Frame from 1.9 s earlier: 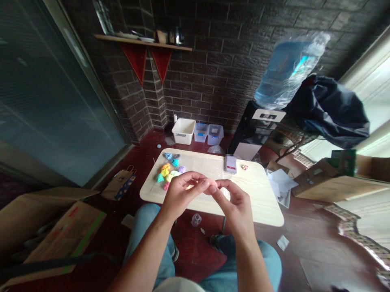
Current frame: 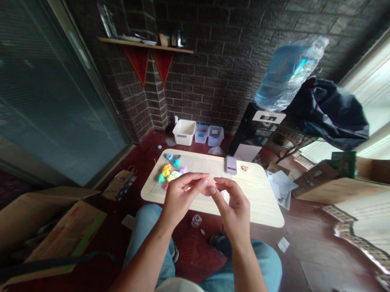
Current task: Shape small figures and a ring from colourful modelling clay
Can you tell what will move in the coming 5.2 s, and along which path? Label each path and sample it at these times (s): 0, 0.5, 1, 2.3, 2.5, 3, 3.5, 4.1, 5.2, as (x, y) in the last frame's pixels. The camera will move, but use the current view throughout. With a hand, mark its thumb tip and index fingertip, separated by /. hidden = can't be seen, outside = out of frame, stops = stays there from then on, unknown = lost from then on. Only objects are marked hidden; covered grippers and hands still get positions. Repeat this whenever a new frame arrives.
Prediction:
left hand: (207, 181)/(209, 176) (208, 183)/(210, 176) (208, 179)/(209, 178) (207, 179)/(207, 178) (209, 180)/(209, 177) (209, 179)/(209, 179) (212, 182)/(211, 181) (211, 178)/(211, 178) (191, 173)/(192, 175)
right hand: (211, 188)/(214, 182) (213, 187)/(211, 184) (212, 187)/(210, 183) (215, 187)/(215, 183) (215, 187)/(214, 183) (213, 187)/(212, 188) (213, 187)/(212, 187) (215, 186)/(214, 186) (216, 181)/(214, 185)

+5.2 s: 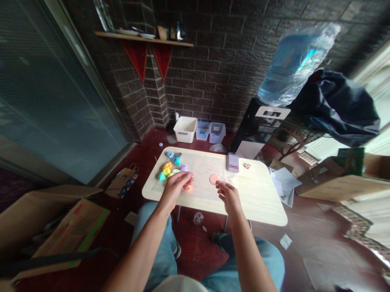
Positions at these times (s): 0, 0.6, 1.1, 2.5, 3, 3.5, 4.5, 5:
flat pink clay disc: (213, 179) (209, 189) hidden hidden hidden (256, 168) stops
left hand: (192, 173)/(193, 174) (181, 177)/(181, 178) (178, 178)/(178, 179) (191, 171)/(187, 175) (192, 170)/(189, 174) (188, 173)/(186, 176) (193, 186)/(191, 181) (197, 181)/(196, 178)
right hand: (217, 180)/(216, 184) (211, 188)/(211, 189) unknown

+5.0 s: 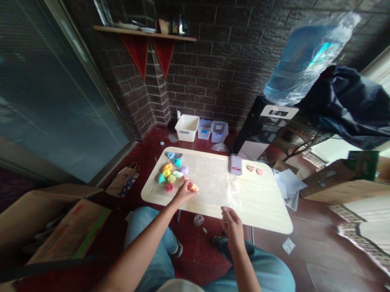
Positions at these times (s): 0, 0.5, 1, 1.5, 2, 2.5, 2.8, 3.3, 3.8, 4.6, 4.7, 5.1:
orange-yellow clay lump: (193, 187) (187, 194) (190, 207) (203, 205) (232, 199) (232, 211) (203, 207) (191, 206) (192, 214) (223, 209) (226, 209) (231, 214)
left hand: (198, 186)/(197, 182) (185, 175)/(190, 186) (192, 182)/(193, 207) (197, 196)/(199, 181) (207, 213)/(202, 199) (209, 216)/(208, 209) (199, 192)/(212, 200) (194, 186)/(198, 195) (201, 189)/(197, 213) (202, 201)/(206, 191) (204, 202)/(207, 194) (209, 205)/(213, 202)
right hand: (223, 207)/(223, 212) (214, 201)/(212, 201) (213, 200)/(207, 199) (209, 203)/(197, 196) (241, 177)/(236, 192) (233, 187)/(236, 206) (208, 204)/(198, 200) (208, 217)/(210, 198) (216, 211)/(211, 202) (238, 194)/(221, 199) (239, 192)/(225, 200) (235, 189)/(230, 217)

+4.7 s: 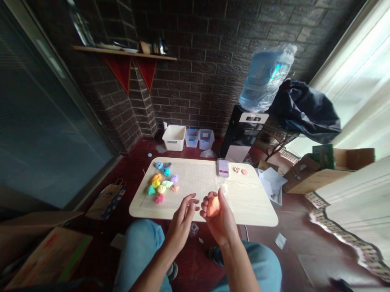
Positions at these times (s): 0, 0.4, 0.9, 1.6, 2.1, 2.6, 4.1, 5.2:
orange-yellow clay lump: (213, 206) (217, 210) (206, 218) (186, 218) (176, 226) (197, 205) (211, 209) (184, 203)
left hand: (192, 203)/(196, 196) (197, 205)/(201, 202) (191, 199)/(201, 198) (189, 198)/(190, 204) (183, 196)/(175, 220) (189, 199)/(200, 197) (197, 203)/(205, 200) (183, 181)/(191, 203)
right hand: (222, 188)/(210, 198) (217, 185)/(216, 211) (210, 194)/(201, 216) (221, 202)/(207, 203) (217, 203)/(205, 213) (203, 203)/(203, 191) (217, 193)/(208, 203) (213, 198)/(205, 196)

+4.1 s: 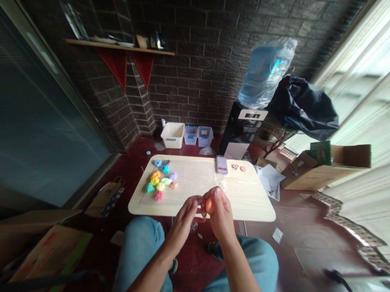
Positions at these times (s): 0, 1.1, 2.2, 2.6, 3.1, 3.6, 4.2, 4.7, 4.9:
orange-yellow clay lump: (210, 205) (182, 200) (195, 198) (196, 199) (193, 199) (191, 202) (182, 205) (187, 210) (196, 203)
left hand: (196, 200)/(204, 196) (181, 178)/(189, 200) (193, 190)/(203, 189) (193, 190)/(204, 193) (188, 188)/(201, 185) (191, 189)/(202, 188) (186, 187)/(187, 202) (194, 189)/(191, 211) (188, 186)/(206, 195)
right hand: (215, 189)/(207, 200) (212, 194)/(204, 192) (197, 204)/(193, 199) (198, 203)/(193, 201) (196, 204)/(194, 197) (199, 202)/(196, 197) (210, 198)/(205, 197) (201, 205)/(197, 200) (202, 204)/(200, 195)

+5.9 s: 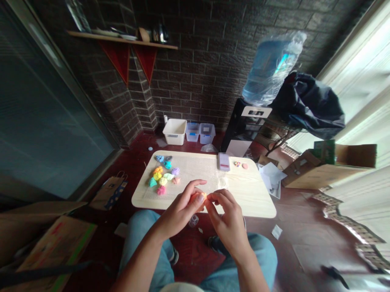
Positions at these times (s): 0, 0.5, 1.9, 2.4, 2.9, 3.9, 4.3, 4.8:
orange-yellow clay lump: (200, 200) (199, 196) (196, 195) (200, 201) (198, 201) (198, 199) (198, 197) (192, 190)
tiny orange clay piece: hidden hidden hidden hidden hidden hidden (213, 197) (221, 184)
left hand: (202, 195)/(207, 184) (195, 188)/(202, 184) (204, 197)/(205, 194) (200, 203)/(209, 198) (200, 205)/(206, 198) (203, 195)/(201, 193) (203, 194)/(201, 193) (193, 182)/(191, 182)
right hand: (209, 202)/(206, 203) (208, 197)/(208, 195) (209, 199)/(208, 201) (209, 199)/(207, 201) (210, 203)/(209, 206) (207, 200)/(203, 198) (210, 195)/(211, 200) (222, 184)/(221, 180)

